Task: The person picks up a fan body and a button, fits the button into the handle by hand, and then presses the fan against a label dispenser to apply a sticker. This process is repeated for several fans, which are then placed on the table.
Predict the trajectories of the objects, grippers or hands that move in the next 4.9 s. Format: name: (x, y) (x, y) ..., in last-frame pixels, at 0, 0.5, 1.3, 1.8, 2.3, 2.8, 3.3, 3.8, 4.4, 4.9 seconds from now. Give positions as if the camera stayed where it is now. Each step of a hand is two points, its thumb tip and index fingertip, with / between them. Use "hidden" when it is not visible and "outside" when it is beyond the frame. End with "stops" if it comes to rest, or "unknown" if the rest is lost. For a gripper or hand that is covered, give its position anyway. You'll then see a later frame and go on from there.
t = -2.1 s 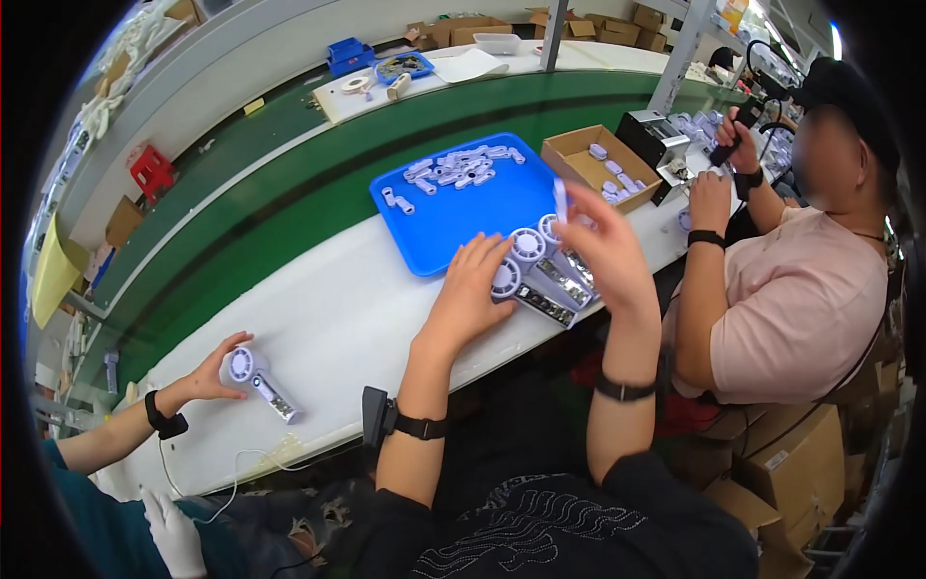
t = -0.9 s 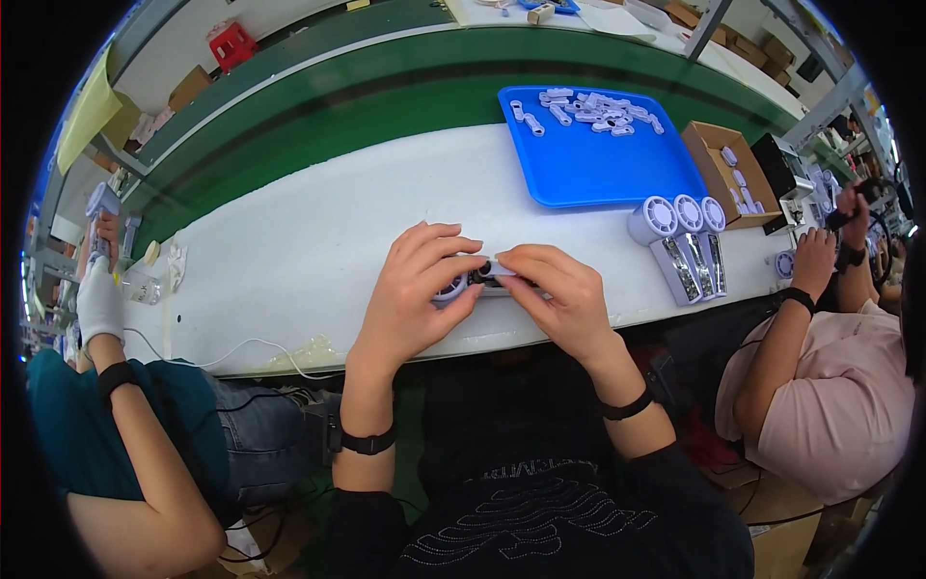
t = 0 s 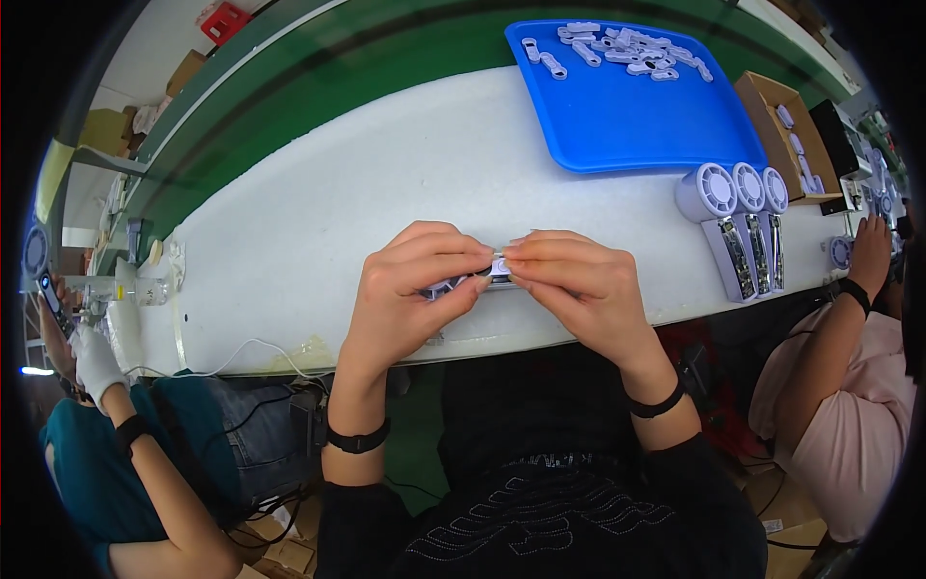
lavender handheld fan: (483, 278) (479, 282) (491, 285) (487, 278) (479, 362) (485, 325) (316, 272) (308, 281) stops
lavender handheld fan: (721, 226) (721, 226) (721, 226) (721, 226) (721, 226) (721, 226) (721, 226) (719, 220) (519, 280) (530, 289)
lavender button piece: (499, 268) (499, 285) (512, 289) (512, 297) hidden hidden hidden (309, 289) stops
lavender button piece: (554, 65) (554, 65) (554, 65) (554, 65) (554, 65) (554, 65) (551, 58) (817, 272) (543, 282) (547, 292)
left hand: (477, 283)/(484, 261) (483, 293)/(490, 272) (479, 299)/(485, 279) (491, 360)/(477, 323) (524, 438)/(545, 349) (474, 406)/(519, 273) (318, 223)/(260, 211) (690, 206)/(709, 147) (511, 300)/(504, 238) (525, 300)/(536, 278)
right hand: (523, 278)/(512, 266) (521, 295)/(513, 275) (530, 306)/(530, 274) (521, 374)/(522, 331) (491, 452)/(511, 412) (490, 395)/(527, 362) (556, 71)/(566, 59) (794, 253)/(802, 208) (573, 284)/(564, 267) (562, 303)/(560, 288)

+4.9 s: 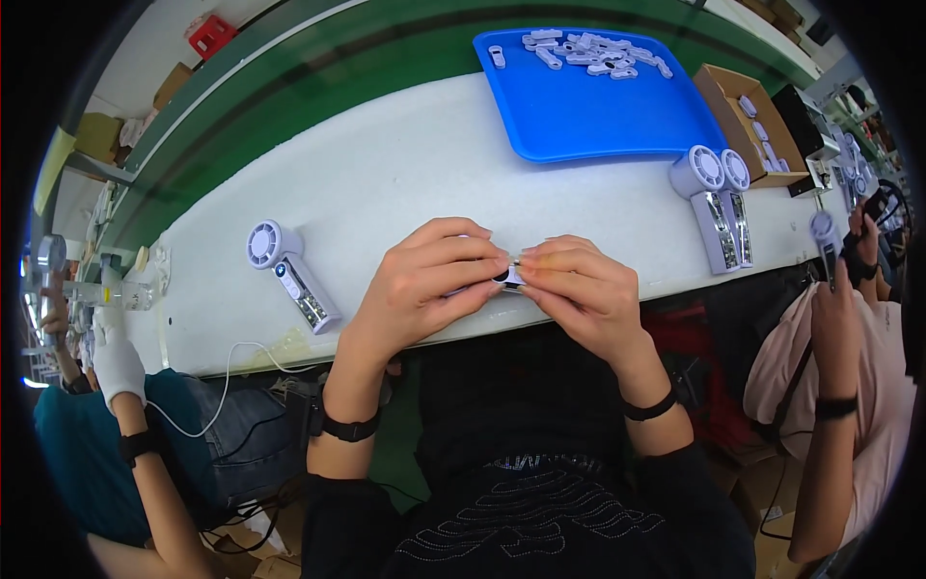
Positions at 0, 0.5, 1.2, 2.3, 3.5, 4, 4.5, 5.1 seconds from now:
lavender handheld fan: (495, 276) (491, 277) (489, 295) (368, 373) (446, 318) (434, 301) (441, 319) (490, 356)
lavender button piece: (509, 274) (508, 274) (520, 324) hidden hidden hidden hidden hidden
left hand: (491, 286)/(499, 262) (488, 290)/(498, 270) (473, 330)/(500, 314) (421, 408)/(402, 359) (459, 380)/(475, 308) (435, 325)/(469, 287) (463, 356)/(468, 291) (522, 476)/(515, 357)
right hand: (526, 287)/(522, 271) (523, 300)/(520, 275) (528, 344)/(526, 287) (417, 437)/(407, 398) (449, 400)/(461, 370) (439, 376)/(456, 353) (434, 403)/(443, 360) (436, 441)/(446, 378)

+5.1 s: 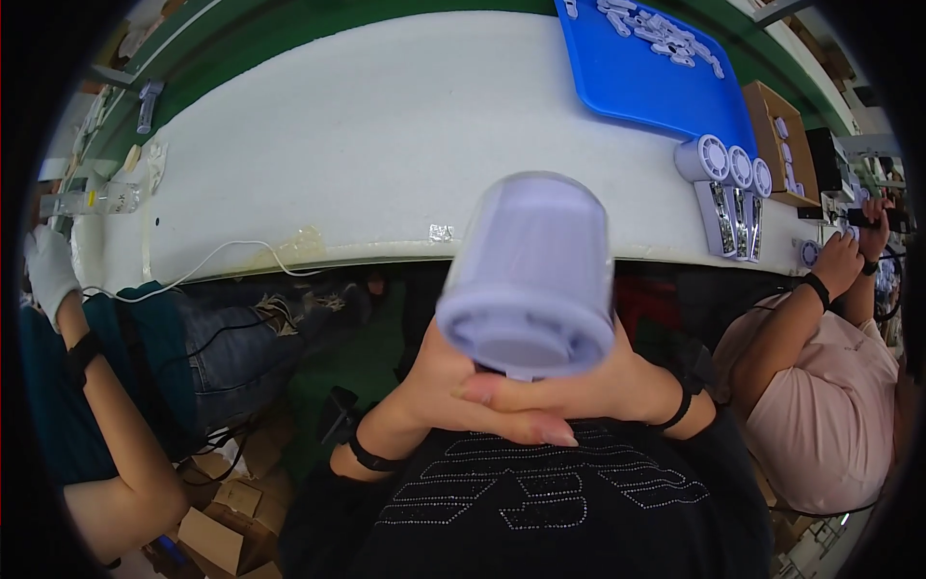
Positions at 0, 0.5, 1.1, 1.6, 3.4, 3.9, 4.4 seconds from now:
lavender handheld fan: (524, 304) (492, 239) (350, 163) (334, 182) (321, 183) stops
lavender handheld fan: (710, 190) (710, 190) (710, 190) (710, 190) (544, 186) stops
lavender button piece: hidden (499, 272) (359, 195) (340, 189) (329, 190) stops
lavender button piece: (570, 7) (570, 7) (570, 7) hidden (561, 187) (560, 195) (561, 196)
left hand: (555, 437)/(560, 312) (509, 306)/(524, 228) (369, 156)/(340, 143) (322, 137)/(262, 129) (538, 197)/(556, 166) (534, 202)/(555, 179) (538, 205)/(560, 185)
right hand: (466, 391)/(476, 320) (461, 327)/(485, 297) (580, 4)/outside (574, 23)/(568, 19) (580, 197)/(574, 176) (573, 207)/(577, 186) (572, 209)/(576, 189)

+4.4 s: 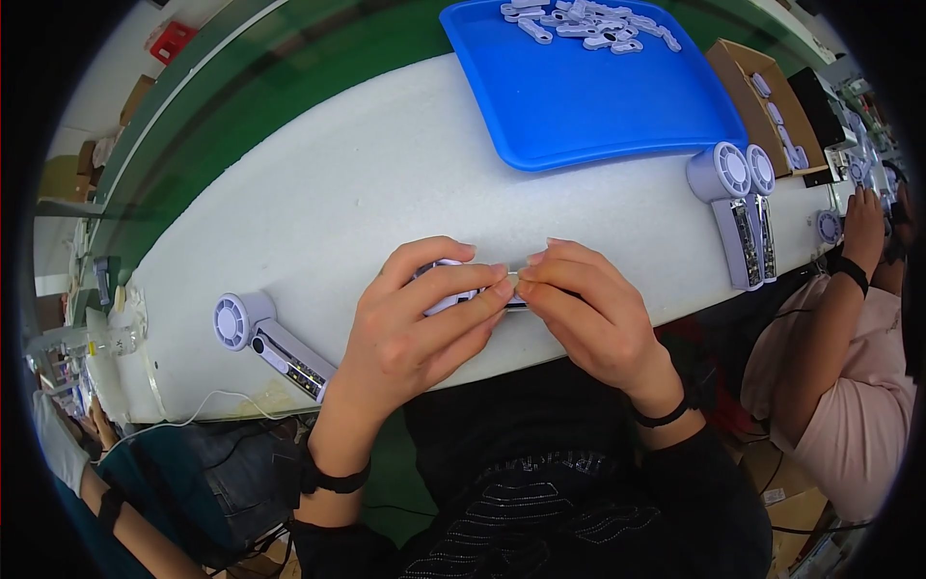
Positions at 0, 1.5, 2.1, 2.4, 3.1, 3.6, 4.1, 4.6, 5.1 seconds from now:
lavender handheld fan: (489, 288) (469, 370) (463, 358) (414, 356) (330, 351) (305, 329) stops
lavender handheld fan: (734, 210) (734, 210) (734, 210) (734, 210) (734, 210) (718, 226) (534, 302) (527, 312) (528, 299)
lavender button piece: (514, 291) (510, 400) (507, 356) (452, 355) hidden hidden hidden hidden hidden
lavender button piece: (535, 30) (535, 30) (535, 30) (535, 30) (517, 14) (757, 260) (542, 290) (539, 299) (539, 302)
left hand: (488, 312)/(503, 288) (447, 424)/(417, 321) (421, 390)/(462, 312) (401, 305)/(338, 224) (344, 270)/(298, 229) (656, 211)/(681, 156) (496, 306)/(479, 242) (518, 315)/(528, 288) (509, 324)/(528, 299)
right hand: (532, 302)/(526, 285) (505, 429)/(508, 365) (483, 423)/(470, 410) (463, 363)/(457, 362) (519, 49)/(519, 48) (748, 259)/(756, 237) (571, 291)/(573, 277) (554, 313)/(550, 300) (560, 330)/(550, 309)

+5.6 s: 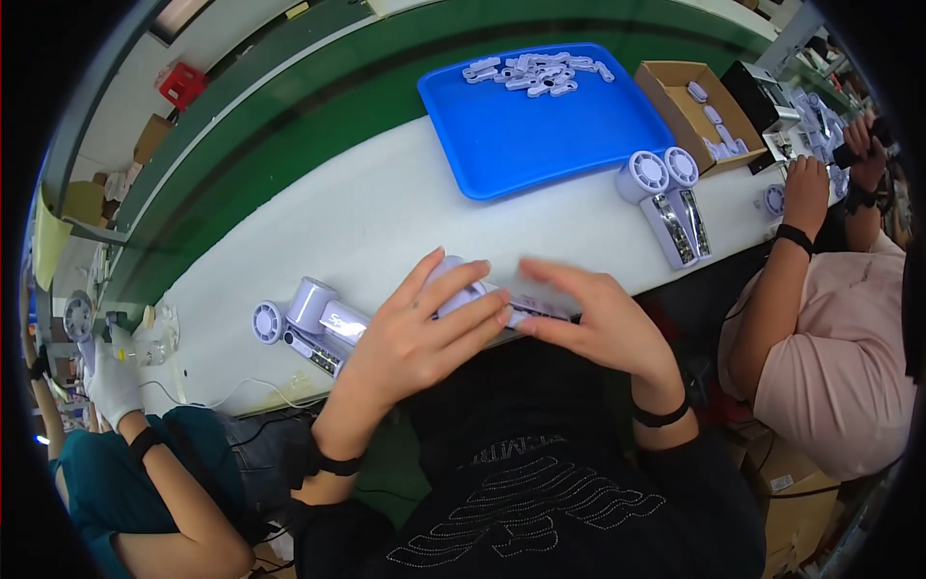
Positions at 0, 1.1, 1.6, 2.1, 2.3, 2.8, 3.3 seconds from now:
lavender handheld fan: (489, 298) (430, 353) (418, 366) (418, 366) (435, 342) (458, 305) (347, 236)
lavender button piece: (514, 317) hidden hidden hidden hidden (444, 354) (346, 258)
left hand: (471, 324)/(492, 305) (460, 420)/(484, 371) (442, 437)/(485, 345) (424, 434)/(477, 357) (426, 383)/(480, 336) (424, 316)/(406, 254) (354, 218)/(298, 189)
right hand: (529, 320)/(526, 266) (457, 426)/(459, 380) (441, 444)/(462, 404) (442, 425)/(469, 396) (445, 405)/(470, 385) (457, 365)/(457, 361) (491, 73)/(491, 66)

